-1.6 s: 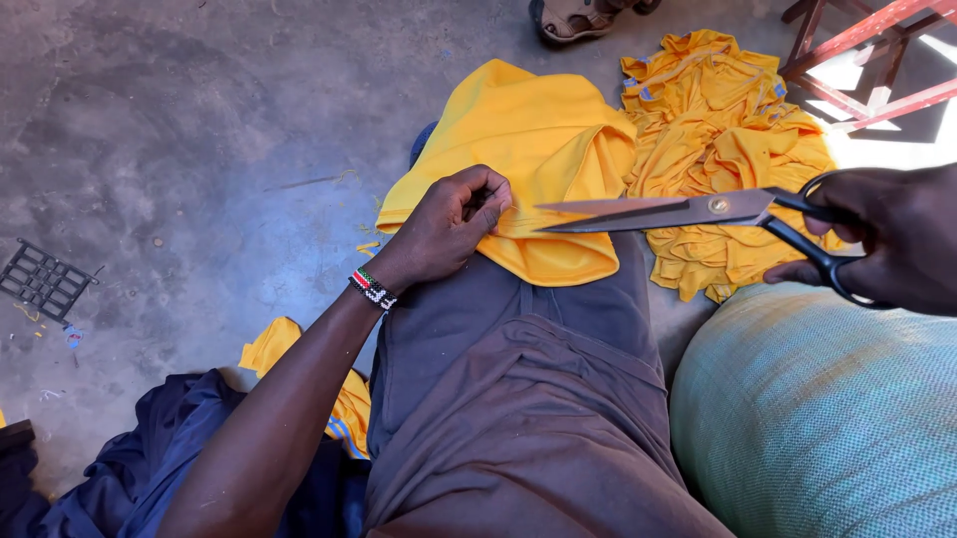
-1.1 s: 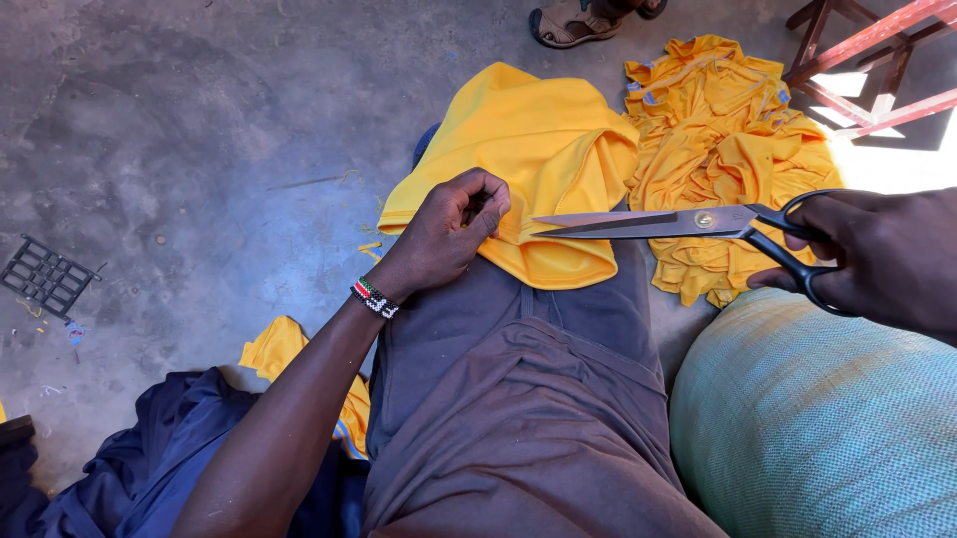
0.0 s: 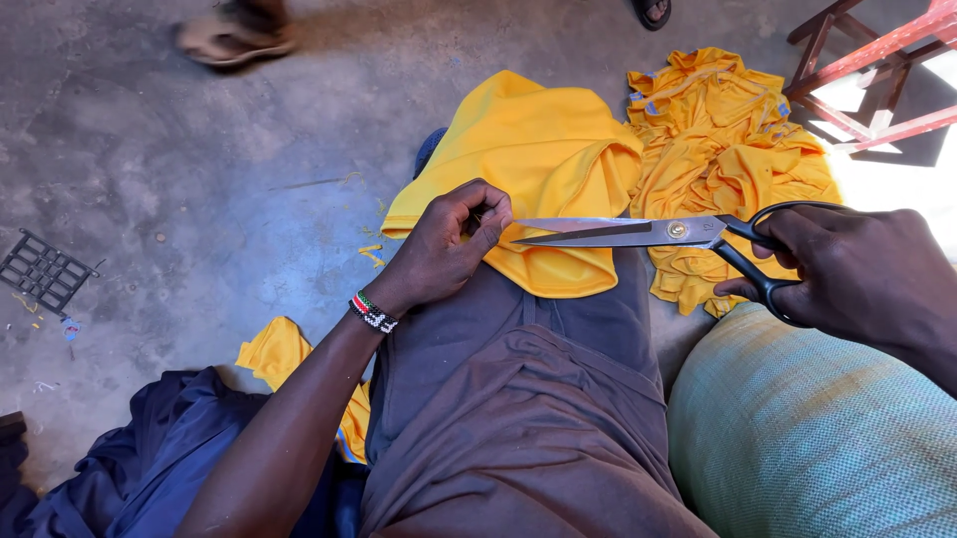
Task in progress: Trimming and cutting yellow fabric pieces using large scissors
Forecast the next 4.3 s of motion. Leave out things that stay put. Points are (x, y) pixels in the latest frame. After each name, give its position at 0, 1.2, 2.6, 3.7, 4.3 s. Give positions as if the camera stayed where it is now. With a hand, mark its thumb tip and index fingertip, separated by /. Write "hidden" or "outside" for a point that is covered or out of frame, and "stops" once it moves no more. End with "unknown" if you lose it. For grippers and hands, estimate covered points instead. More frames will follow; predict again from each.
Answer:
large black-handled scissors: (677, 230) (503, 161) (605, 261) (593, 238) (596, 241)
yellow hemmed garment: (526, 172) (474, 181) (493, 152) stops
left hand: (507, 214)/(501, 227) (530, 237)/(537, 237) (524, 232)/(514, 237) (511, 218)/(491, 183) (497, 202)/(487, 171)
right hand: (732, 294)/(767, 238) (535, 245)/(550, 223) (630, 334)/(686, 309) (605, 328)/(667, 294) (605, 326)/(666, 298)

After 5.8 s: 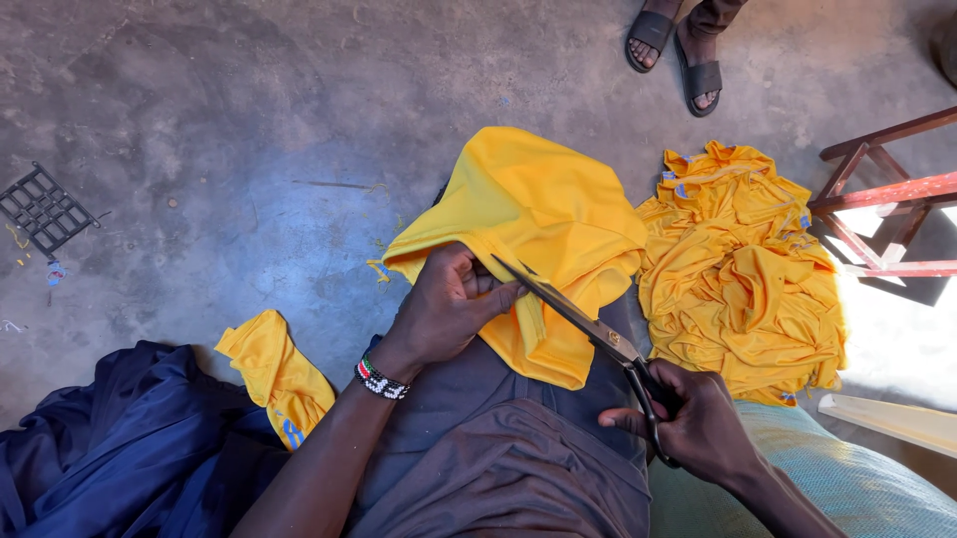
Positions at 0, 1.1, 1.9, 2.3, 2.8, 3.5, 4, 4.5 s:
large black-handled scissors: (607, 338) (588, 327) (579, 318) (584, 326) (587, 322) (584, 318) stops
left hand: (523, 287)/(527, 250) (526, 298)/(511, 242) (526, 306)/(513, 257) (501, 287)/(498, 247) (501, 280)/(495, 233) (515, 293)/(508, 263) (501, 283)/(503, 260) (527, 304)/(521, 266)
right hand: (603, 419)/(670, 413) (576, 420)/(638, 398) (574, 404)/(643, 390) (572, 415)/(632, 392) (579, 404)/(647, 397) (576, 400)/(637, 394) (564, 413)/(628, 390) (569, 403)/(639, 393)

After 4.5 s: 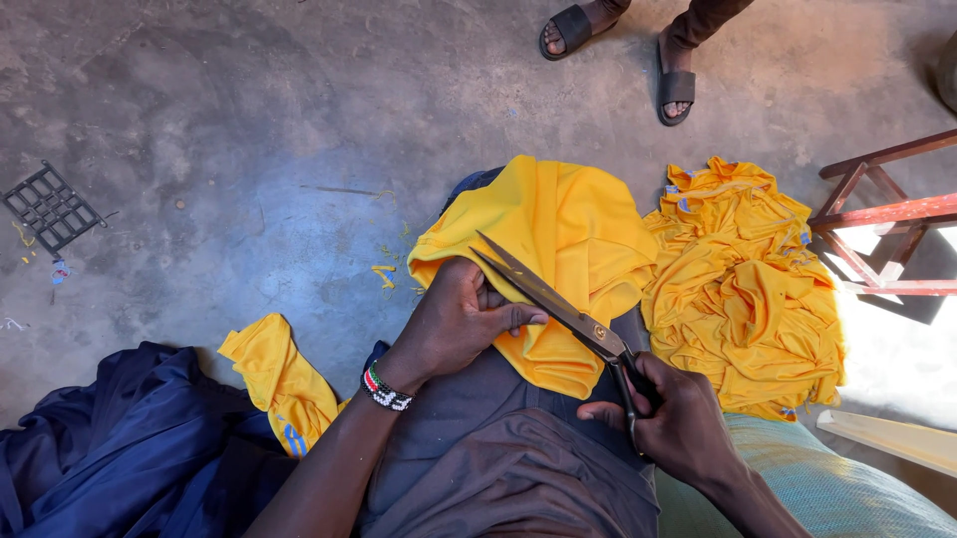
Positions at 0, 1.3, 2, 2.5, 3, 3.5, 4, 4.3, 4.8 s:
large black-handled scissors: (592, 330) (593, 336) (623, 314) (764, 250) outside (775, 283) (759, 284) (788, 303) (792, 313)
yellow hemmed garment: (546, 254) (551, 260) (553, 266) (588, 282) (677, 292) (653, 315) (666, 301) (656, 307) (674, 284)
left hand: (547, 317)/(541, 279) (536, 307)/(528, 257) (554, 318)/(539, 301) (490, 302)/(501, 243) (509, 240)/(533, 234) outside/(704, 513) (557, 315)/(567, 240) (541, 310)/(537, 262) (574, 135)/(573, 129)
right hand: (582, 415)/(651, 407) (579, 429)/(635, 401) (600, 396)/(652, 404) (692, 317)/(712, 306) (827, 392)/(866, 399) (693, 343)/(717, 322) (696, 330)/(724, 350) (718, 339)/(741, 367) (717, 343)/(741, 370)

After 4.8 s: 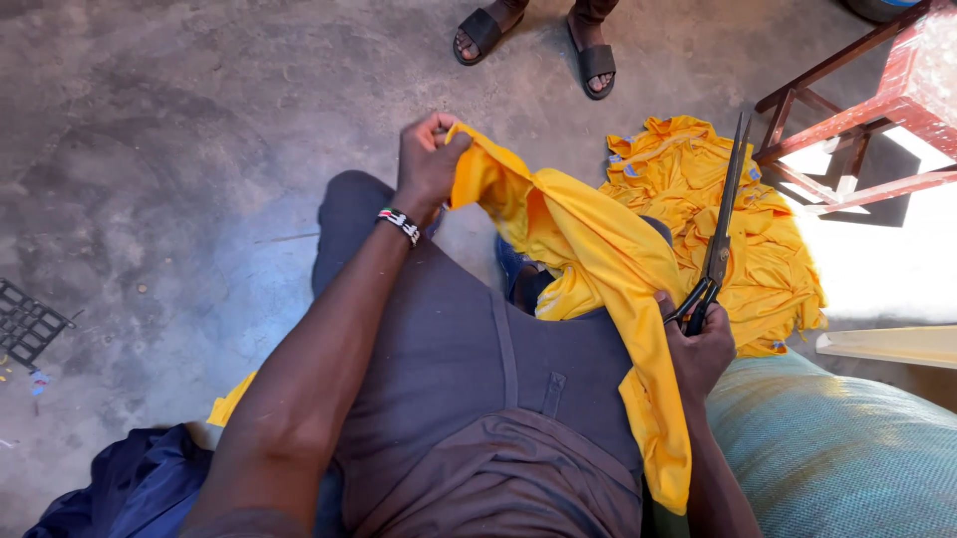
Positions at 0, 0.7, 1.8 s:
large black-handled scissors: (718, 251) (692, 247) (472, 434)
yellow hemmed garment: (598, 251) (588, 263) (503, 277)
left hand: (466, 135)/(465, 130) (644, 302)/(627, 299) (395, 243)/(395, 241)
right hand: (658, 298)/(687, 318) (642, 292)/(664, 318) (583, 464)/(567, 438)

